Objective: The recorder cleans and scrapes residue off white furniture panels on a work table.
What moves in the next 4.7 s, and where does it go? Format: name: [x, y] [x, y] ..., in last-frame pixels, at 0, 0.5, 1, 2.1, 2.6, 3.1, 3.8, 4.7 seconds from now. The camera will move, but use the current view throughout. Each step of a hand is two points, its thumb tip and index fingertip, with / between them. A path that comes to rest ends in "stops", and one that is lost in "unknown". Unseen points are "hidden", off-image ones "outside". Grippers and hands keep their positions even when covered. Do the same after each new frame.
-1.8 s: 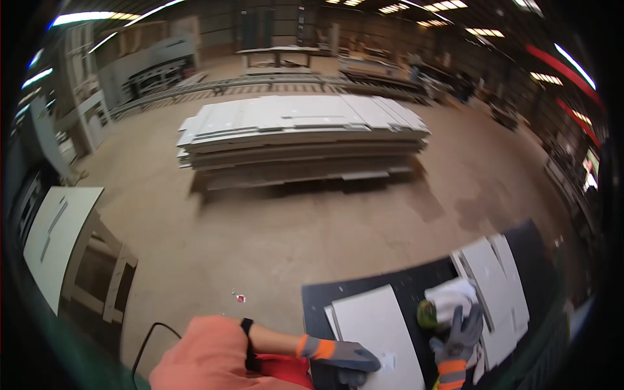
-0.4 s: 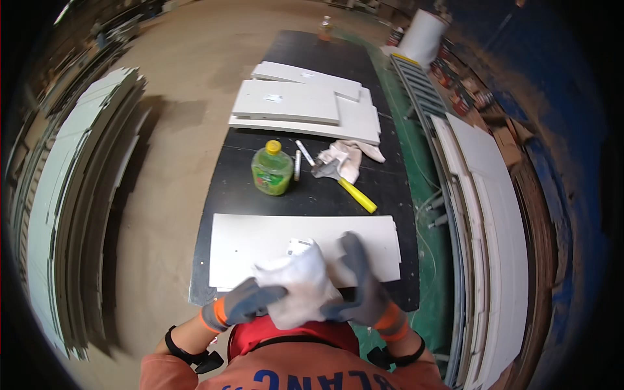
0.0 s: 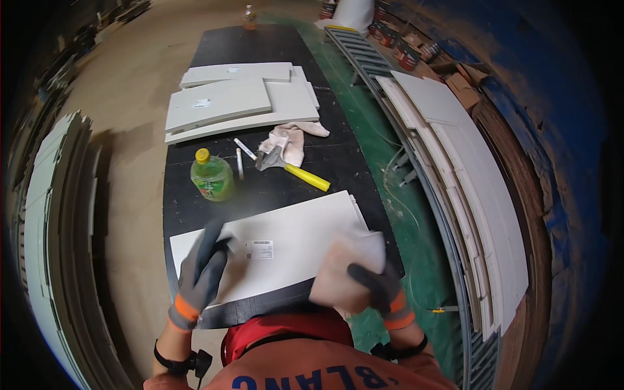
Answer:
white wiping cloth: [346, 268] [369, 226] [327, 210] [247, 220] [219, 222] [199, 320] [195, 311] [248, 277]
white panel with label: [268, 249] [268, 249] [267, 250] [272, 253] [272, 253] [287, 243] [285, 246] [265, 245]
left hand: [225, 261]/[225, 231] [258, 241]/[248, 209] [259, 239]/[247, 208] [249, 245]/[234, 217] [225, 309]/[189, 285] [223, 306]/[207, 296] [219, 311]/[205, 294] [206, 315]/[196, 295]
right hand: [345, 276]/[340, 259] [349, 241]/[374, 224] [309, 224]/[333, 201] [247, 238]/[250, 206] [220, 241]/[218, 211] [212, 330]/[188, 306] [208, 316]/[188, 293] [261, 291]/[247, 271]

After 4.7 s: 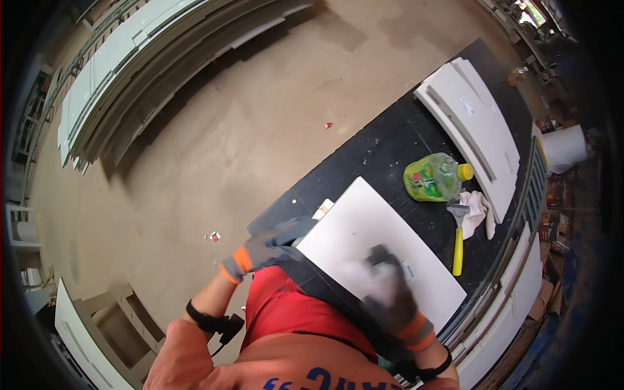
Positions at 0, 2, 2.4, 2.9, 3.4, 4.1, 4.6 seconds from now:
white wiping cloth: [371, 280] [476, 299] [417, 235] [326, 194] [314, 288] [312, 275] [318, 188]
left hand: [290, 252]/[296, 222] [419, 176]/[424, 147] [303, 188]/[302, 161] [288, 253]/[296, 255] [290, 260]/[305, 254] [287, 254]/[303, 246] [286, 253]/[303, 241]
right hand: [367, 302]/[373, 273] [487, 298]/[482, 275] [405, 248]/[431, 227] [327, 213]/[344, 178] [318, 312]/[311, 276] [319, 292]/[321, 254] [309, 211]/[326, 174]

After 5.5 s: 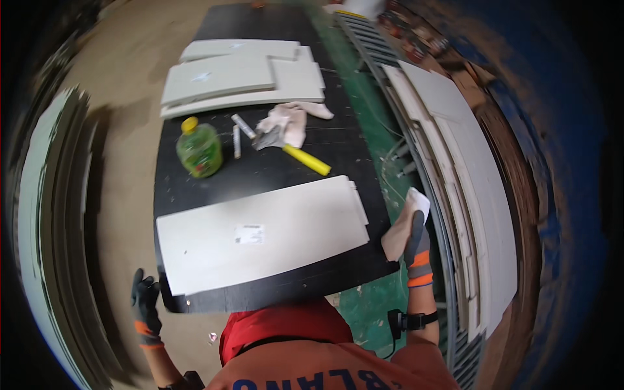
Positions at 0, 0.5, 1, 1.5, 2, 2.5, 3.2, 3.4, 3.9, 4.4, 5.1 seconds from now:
white wiping cloth: [406, 222] [297, 210] [351, 132] [172, 134] [197, 135] stops
yellow-handled scraper: [293, 152] [293, 152] [293, 152] [293, 152] [300, 150] [307, 148] [371, 221] [359, 228] stops
white panel with label: [261, 236] [261, 241] [261, 246] [270, 247] [267, 249] [270, 248] [263, 243] stops
right hand: [415, 215]/[410, 209] [294, 226]/[306, 195] [355, 120]/[348, 125] [190, 149]/[178, 117] [225, 150]/[230, 97] [323, 157]/[330, 146] [388, 234]/[388, 212] [378, 245]/[367, 221] [377, 238]/[363, 217] stops

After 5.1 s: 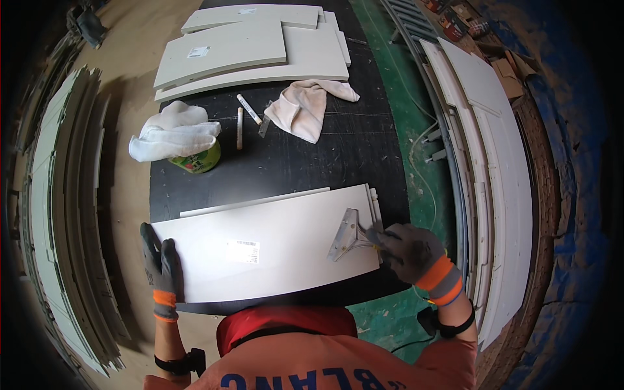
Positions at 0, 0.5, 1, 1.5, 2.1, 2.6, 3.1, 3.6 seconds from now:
yellow-handled scraper: [365, 240] [367, 241] [367, 241] [368, 240] [361, 231] [358, 201] [289, 228] [187, 242]
white panel with label: [263, 248] [265, 248] [264, 248] [265, 248] [265, 248] [266, 245] [250, 246] [250, 246]
left hand: [166, 243]/[146, 225] [168, 244]/[147, 226] [167, 244]/[146, 226] [169, 245]/[147, 227] [171, 245]/[148, 226] [173, 251]/[150, 236] [148, 285]/[146, 278] [166, 274]/[158, 268]
right hand: [389, 257]/[374, 233] [391, 258]/[375, 234] [391, 259]/[375, 235] [390, 256]/[378, 234] [387, 249]/[371, 223] [375, 222]/[363, 199] [311, 240]/[280, 220] [204, 242]/[182, 231]

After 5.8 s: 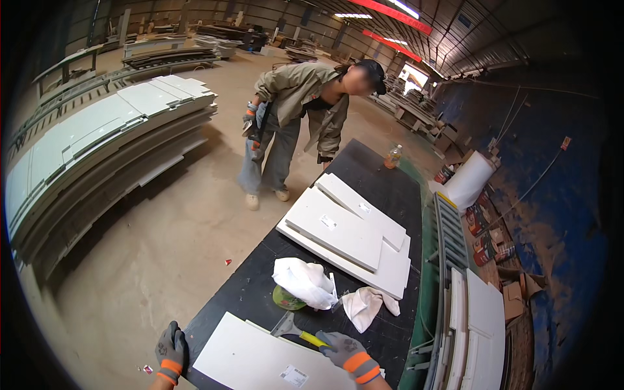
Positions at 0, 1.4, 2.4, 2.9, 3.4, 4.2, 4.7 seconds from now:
small metal blade: hidden hidden [344, 298] [367, 348] hidden hidden hidden
left hand: [179, 334]/[174, 325] [176, 332]/[171, 324] [173, 332]/[168, 325] [166, 322]/[164, 314] outside/[464, 383] outside [268, 376]/[272, 366]
right hand: [320, 349]/[319, 334] [327, 341]/[325, 328] [330, 320]/[334, 311] [367, 357]/[362, 352] [358, 351]/[374, 346] [378, 354]/[409, 341] [397, 353]/[398, 355]

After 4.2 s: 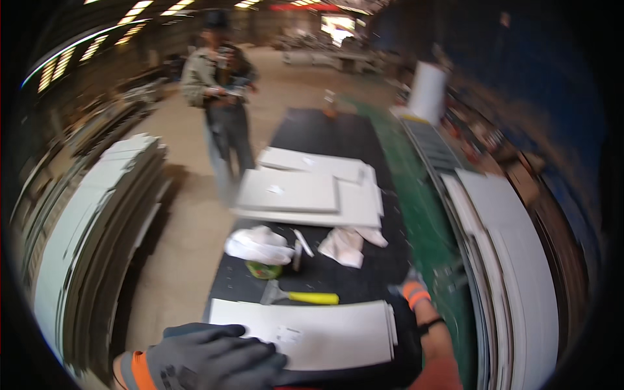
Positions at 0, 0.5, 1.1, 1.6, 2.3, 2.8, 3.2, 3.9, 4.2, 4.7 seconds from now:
small metal blade: hidden hidden hidden hidden [382, 226] [354, 235] [325, 236] hidden hidden hidden
white marker pen: [303, 243] [303, 243] [303, 243] [303, 243] [303, 243] [303, 243] [303, 243] [306, 242] [312, 246] [270, 315]
left hand: [268, 389]/[279, 361] [239, 340]/[246, 332] [264, 331]/[267, 319] [262, 320]/[264, 306] [257, 332]/[261, 318] [256, 335]/[260, 322] [258, 334]/[264, 320] [261, 333]/[266, 320] [262, 330]/[266, 315] [281, 326]/[270, 292]
right hand: [388, 290]/[414, 264] [406, 281]/[412, 282] [415, 263]/[420, 262] [413, 258]/[418, 254] [379, 239]/[377, 229] [353, 245]/[349, 238] [322, 247]/[319, 241] [307, 252]/[317, 256] [319, 261]/[319, 258] [291, 332]/[282, 316]

